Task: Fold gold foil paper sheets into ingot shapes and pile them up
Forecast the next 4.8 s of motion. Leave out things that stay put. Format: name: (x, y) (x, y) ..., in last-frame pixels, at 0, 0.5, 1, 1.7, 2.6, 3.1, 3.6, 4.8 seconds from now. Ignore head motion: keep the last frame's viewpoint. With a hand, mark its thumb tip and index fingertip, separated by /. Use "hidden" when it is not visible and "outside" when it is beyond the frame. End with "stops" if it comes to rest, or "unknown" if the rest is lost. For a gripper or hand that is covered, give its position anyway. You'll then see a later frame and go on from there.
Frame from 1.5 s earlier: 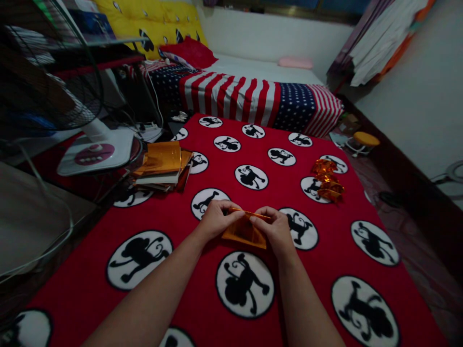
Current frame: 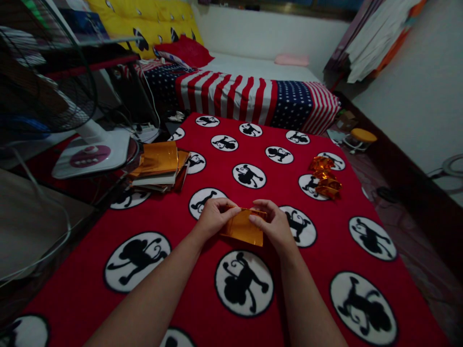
left hand: (242, 209)/(240, 212) (243, 211)/(241, 213) (240, 207)/(238, 210) (242, 212)/(241, 203) (236, 216)/(235, 197) (234, 214)/(232, 195) (229, 215)/(232, 194) (241, 210)/(242, 214)
right hand: (250, 217)/(255, 205) (249, 218)/(255, 204) (262, 213)/(267, 203) (248, 217)/(250, 217) stops

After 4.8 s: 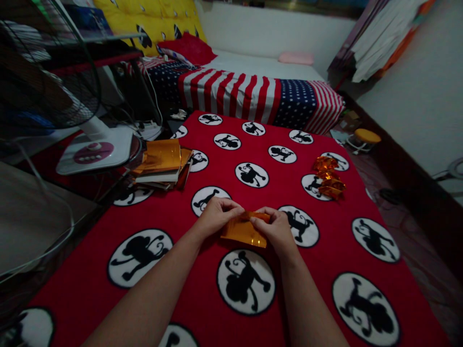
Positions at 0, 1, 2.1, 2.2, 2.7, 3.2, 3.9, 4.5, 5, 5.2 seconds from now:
gold foil paper sheet with white backing: (245, 229) (243, 227) (245, 219) (252, 210) (243, 211) (248, 202) (245, 196) (260, 212) (265, 213) (266, 195)
left hand: (244, 209)/(244, 213) (241, 208)/(240, 213) (236, 196)/(242, 195) (230, 190)/(237, 189) (231, 192)/(241, 200) (235, 198)/(233, 187) (231, 193)/(231, 186) (242, 200)/(239, 191) (236, 201)/(251, 199) (220, 186)/(243, 186)
right hand: (251, 219)/(253, 220) (265, 217)/(266, 219) (259, 208)/(256, 211) (270, 203)/(267, 204) (261, 210)/(257, 206) (264, 206)/(281, 188) (271, 206)/(269, 203) (280, 211)/(279, 204) (285, 208)/(287, 204) (283, 209)/(286, 208)

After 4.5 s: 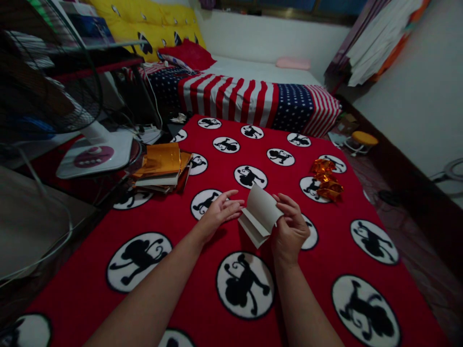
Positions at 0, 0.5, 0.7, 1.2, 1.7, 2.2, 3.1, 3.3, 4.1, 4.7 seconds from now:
gold foil paper sheet with white backing: (259, 215) (264, 216) (264, 197) (233, 209) (235, 221) (230, 212) (245, 217) (245, 218) (245, 212) (246, 204)
left hand: (240, 203)/(238, 193) (235, 204)/(250, 202) (219, 189)/(242, 189) (230, 199)/(235, 196) (234, 208)/(242, 202) (227, 207)/(227, 191) (236, 203)/(228, 195) (236, 205)/(229, 199) (233, 214)/(238, 204) (238, 217)/(239, 201)
right hand: (278, 214)/(277, 207) (283, 211)/(285, 206) (282, 211)/(284, 211) (256, 219)/(246, 214) (262, 216)/(249, 211) (254, 220)/(245, 218) (260, 210)/(268, 208) (262, 209)/(269, 209) (263, 220)/(259, 207) (261, 215)/(257, 207)

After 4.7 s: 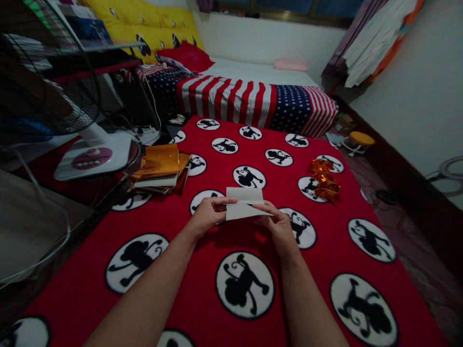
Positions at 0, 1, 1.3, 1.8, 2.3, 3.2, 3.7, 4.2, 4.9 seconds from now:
left hand: (236, 217)/(237, 202) (245, 223)/(245, 213) (242, 218)/(239, 209) (239, 207)/(242, 211) (241, 207)/(241, 209) (238, 209)/(234, 211) (237, 214)/(237, 198) (237, 214)/(237, 201) (239, 210)/(235, 204)
right hand: (260, 215)/(255, 207) (251, 218)/(249, 212) (251, 218)/(250, 211) (258, 211)/(252, 216) (253, 213)/(259, 219) (257, 213)/(263, 216) (258, 211)/(261, 203) (256, 214)/(265, 203) (257, 213)/(265, 202)

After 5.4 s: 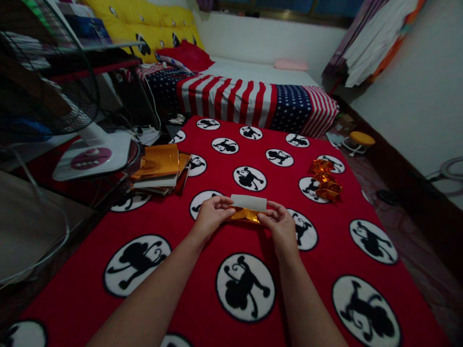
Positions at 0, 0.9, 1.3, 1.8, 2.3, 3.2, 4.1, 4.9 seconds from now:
left hand: (238, 211)/(233, 203) (236, 210)/(232, 200) (237, 210)/(231, 199) (232, 209)/(231, 198) (230, 211)/(231, 199) (230, 211)/(233, 200) (240, 214)/(238, 214) (237, 214)/(238, 215)
right hand: (258, 214)/(266, 203) (259, 213)/(269, 204) (259, 213)/(269, 203) (258, 213)/(267, 204) (259, 213)/(264, 203) (260, 216)/(263, 206) (250, 212)/(252, 215) (249, 218)/(253, 215)

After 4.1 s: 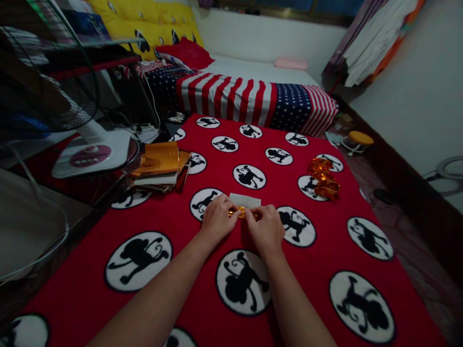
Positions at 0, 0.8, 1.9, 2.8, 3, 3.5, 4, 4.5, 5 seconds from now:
right hand: (249, 209)/(251, 212) (249, 215)/(252, 212) (251, 212)/(257, 213) (256, 213)/(256, 213) (254, 215)/(257, 213) (252, 216)/(256, 213) (255, 217)/(256, 214) (256, 218)/(257, 214) (267, 212)/(267, 206)

